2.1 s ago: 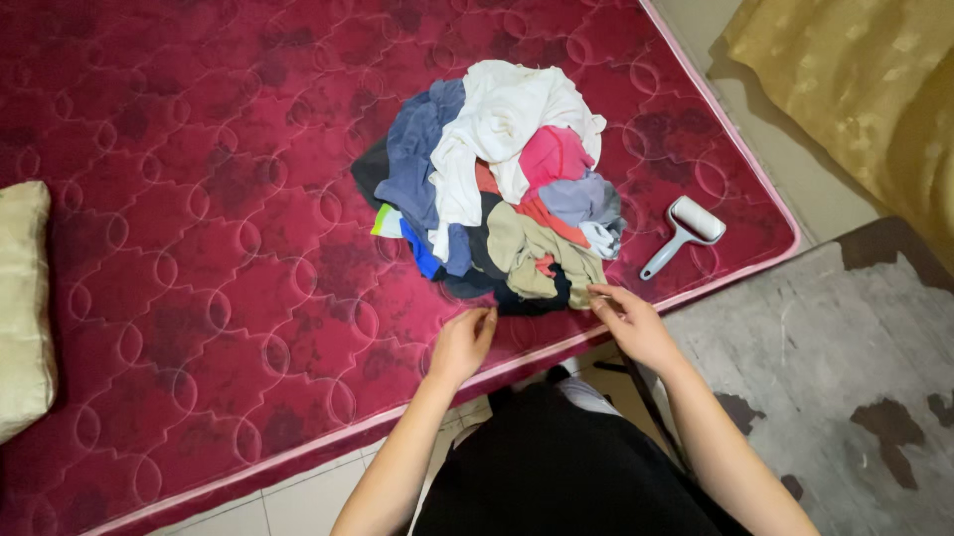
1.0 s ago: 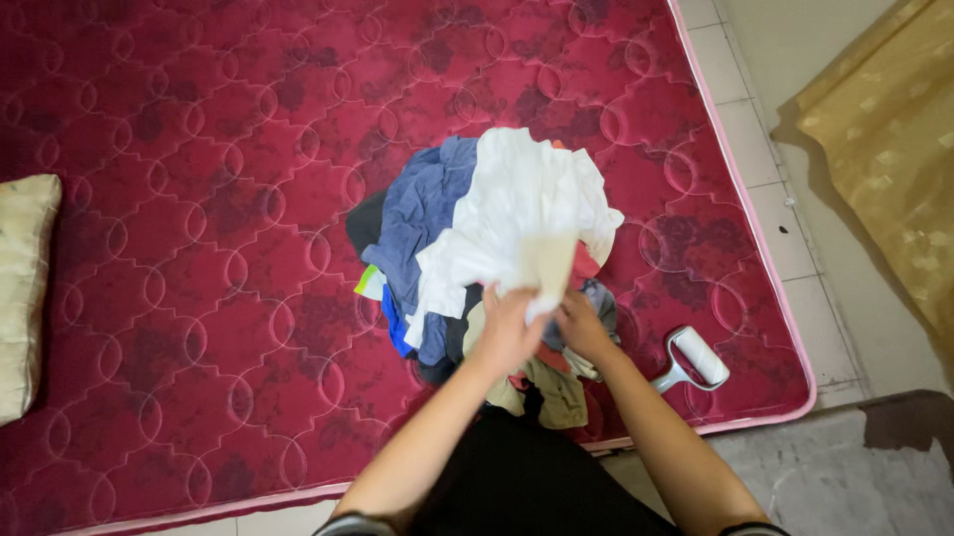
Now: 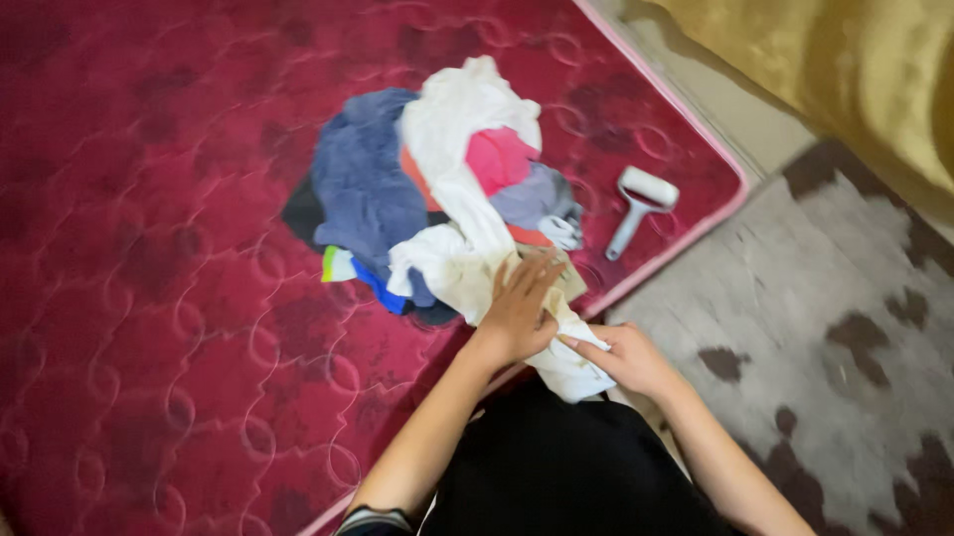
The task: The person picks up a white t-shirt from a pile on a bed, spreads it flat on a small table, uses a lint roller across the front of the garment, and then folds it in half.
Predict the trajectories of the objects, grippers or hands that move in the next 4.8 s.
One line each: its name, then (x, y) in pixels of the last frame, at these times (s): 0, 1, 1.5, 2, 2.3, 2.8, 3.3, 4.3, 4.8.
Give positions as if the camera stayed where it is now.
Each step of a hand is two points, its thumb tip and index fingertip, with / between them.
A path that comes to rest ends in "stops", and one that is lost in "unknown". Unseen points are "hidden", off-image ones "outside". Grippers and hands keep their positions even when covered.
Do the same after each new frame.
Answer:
white printed t-shirt: (499, 290) outside outside outside outside outside outside outside outside
left hand: (550, 319)/(560, 264) (838, 493)/(857, 474) (869, 464)/(849, 453) (871, 470)/(853, 455) (881, 431)/(909, 428) (846, 428)/(861, 422) (832, 445)/(840, 439) (861, 446)/(885, 450) (811, 426)/(815, 417)
right hand: (577, 347)/(568, 340) outside outside outside (898, 523)/(902, 508) (897, 522)/(907, 503) (925, 525)/(920, 497) (855, 507)/(859, 496) (885, 520)/(885, 498)

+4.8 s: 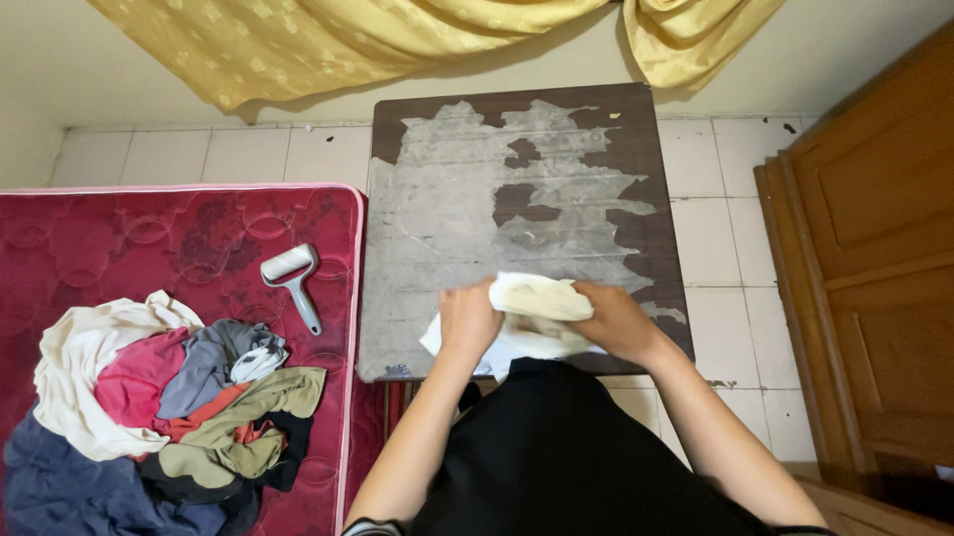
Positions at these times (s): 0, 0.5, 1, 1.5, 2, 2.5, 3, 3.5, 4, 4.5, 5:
white printed t-shirt: (532, 320) (542, 325) (525, 314) (521, 304) (521, 306) (523, 307) (535, 300) (544, 296) (526, 312) (550, 315) (522, 308)
left hand: (496, 299)/(499, 286) (533, 342)/(525, 327) (517, 292)/(533, 287) (485, 268)/(479, 271) (480, 282)/(480, 266) (512, 287)/(527, 266) (529, 296)/(510, 293) (437, 273)/(461, 269) (517, 285)/(510, 255) (483, 300)/(474, 274) (484, 284)/(507, 267)
right hand: (560, 322)/(556, 303) (585, 296)/(570, 281) (568, 288)/(589, 274) (599, 263)/(578, 280) (611, 292)/(627, 316) (536, 314)/(528, 304) (565, 281)/(545, 302) (651, 236)/(639, 252) (537, 322)/(530, 308) (572, 281)/(562, 292) (565, 290)/(562, 281)

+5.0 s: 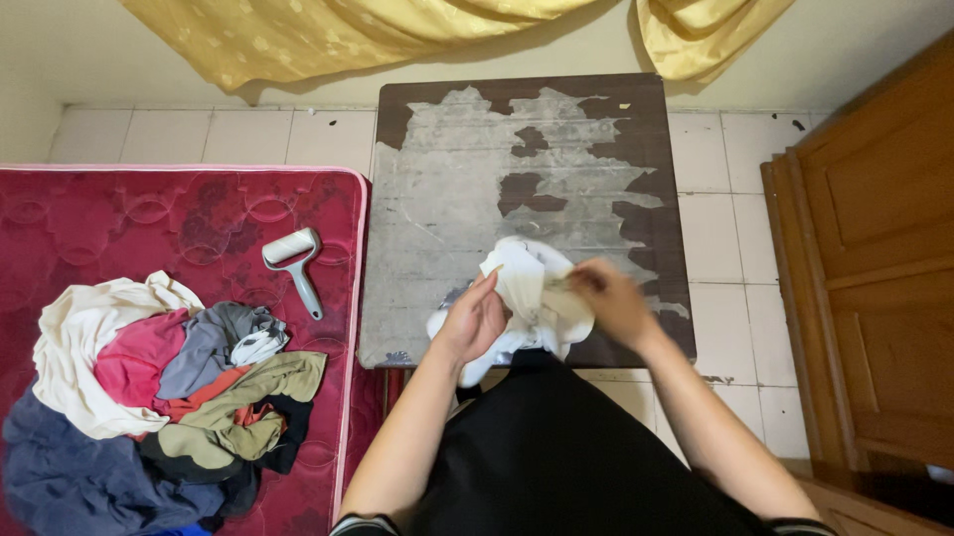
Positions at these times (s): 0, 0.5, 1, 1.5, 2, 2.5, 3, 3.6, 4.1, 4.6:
white printed t-shirt: (528, 301) (528, 303) (532, 288) (554, 300) (567, 298) (580, 305) (552, 293) (568, 294) (600, 284) (551, 275)
left hand: (491, 275)/(514, 259) (539, 316)/(537, 270) (423, 275)/(432, 269) (524, 297)/(519, 255) (527, 306)/(519, 291) (588, 340)/(565, 297) (457, 279)/(456, 259) (525, 287)/(500, 240) (533, 342)/(517, 346) (523, 284)/(521, 251)
right hand: (572, 285)/(569, 275) (547, 338)/(546, 336) (642, 262)/(623, 262) (546, 316)/(531, 310) (546, 296)/(559, 277) (574, 296)/(557, 269) (664, 252)/(664, 246) (564, 314)/(555, 302) (639, 220)/(642, 208) (570, 293)/(565, 289)

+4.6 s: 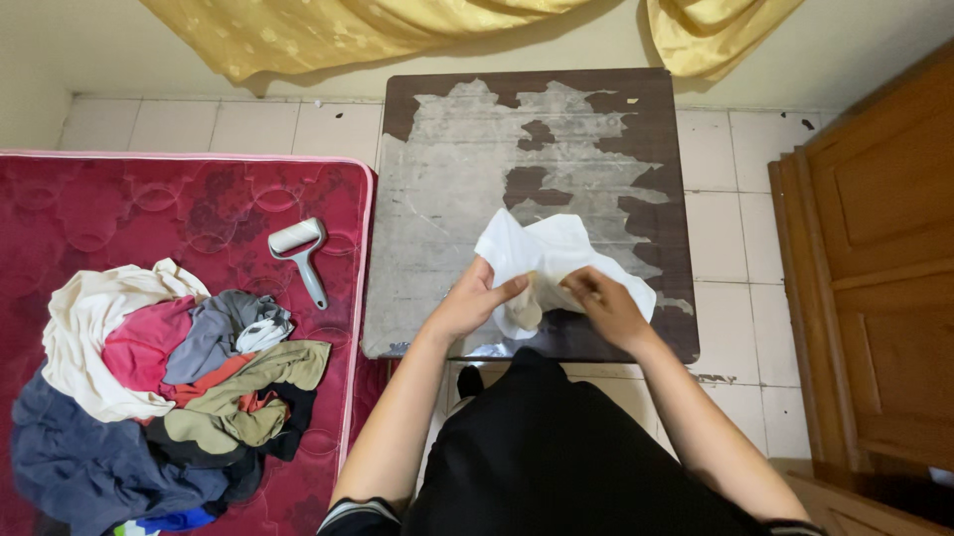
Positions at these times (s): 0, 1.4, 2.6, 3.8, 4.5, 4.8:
white printed t-shirt: (552, 268) (553, 276) (583, 291) (582, 281) (532, 336) (501, 380)
left hand: (524, 277)/(521, 244) (516, 260)/(540, 247) (480, 245)/(503, 249) (474, 279)/(447, 279) (414, 367)/(375, 375) (361, 418)/(359, 402)
right hand: (571, 286)/(565, 282) (589, 284)/(586, 255) (699, 230)/(669, 236) (709, 204)/(708, 226) (654, 339)/(663, 327) (605, 425)/(604, 416)

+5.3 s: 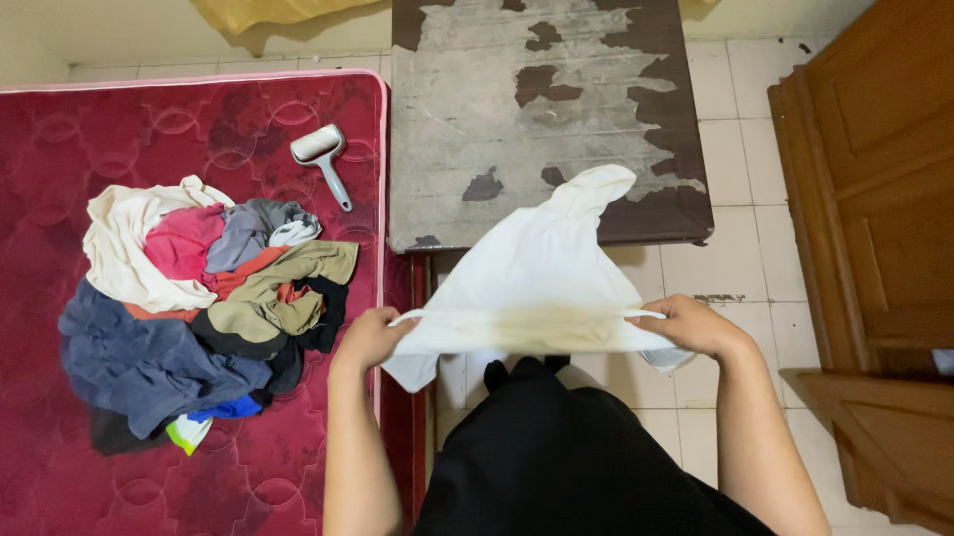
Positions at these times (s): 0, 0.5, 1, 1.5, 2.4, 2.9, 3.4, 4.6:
white printed t-shirt: (534, 286) (536, 312) (534, 303) (542, 285) (545, 278) (548, 266) (556, 265) (576, 138)
left hand: (414, 316)/(401, 325) (420, 337)/(401, 355) (414, 279)/(407, 289) (423, 287)/(422, 278) (410, 276)/(433, 275) (424, 277)/(428, 274) (434, 273)/(431, 256) (435, 120)/(431, 96)
right hand: (630, 320)/(628, 326) (634, 319)/(632, 326) (669, 272)/(667, 257) (675, 265)/(662, 267) (683, 252)/(677, 238) (713, 246)/(707, 227) (712, 248)/(710, 226) (719, 96)/(738, 61)

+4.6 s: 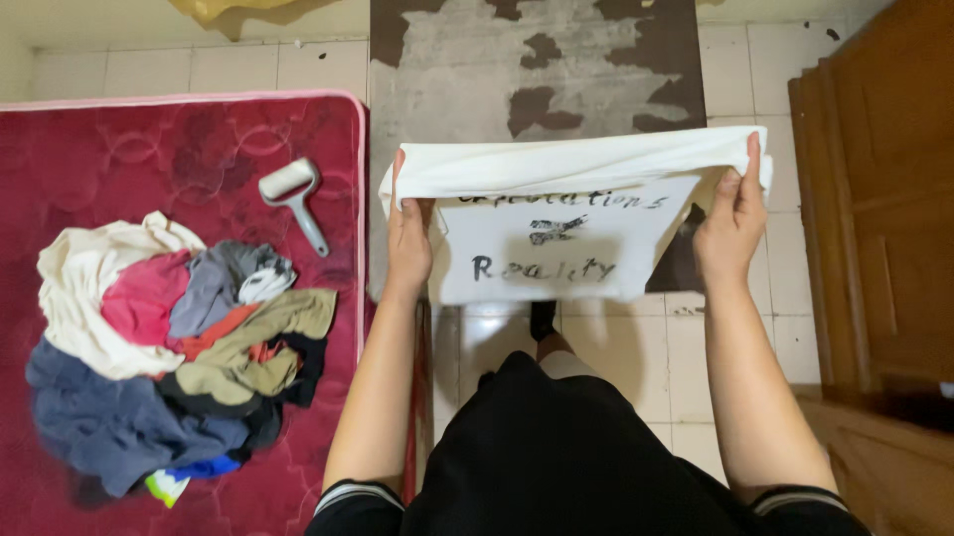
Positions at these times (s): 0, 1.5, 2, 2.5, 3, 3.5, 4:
white printed t-shirt: (563, 216) (546, 154) (545, 130) (543, 126) (537, 116) (531, 156) (527, 137)
left hand: (402, 193)/(400, 152) (479, 67)/(466, 48) (475, 25)/(469, 32) (475, 16)/(469, 23) (509, 137)/(498, 117) (488, 297)/(456, 268) (469, 277)/(464, 274)
right hand: (730, 179)/(757, 138) (600, 65)/(602, 49) (598, 16)/(603, 20) (594, 7)/(599, 13) (563, 126)/(566, 103) (601, 264)/(603, 234) (605, 314)/(603, 283)

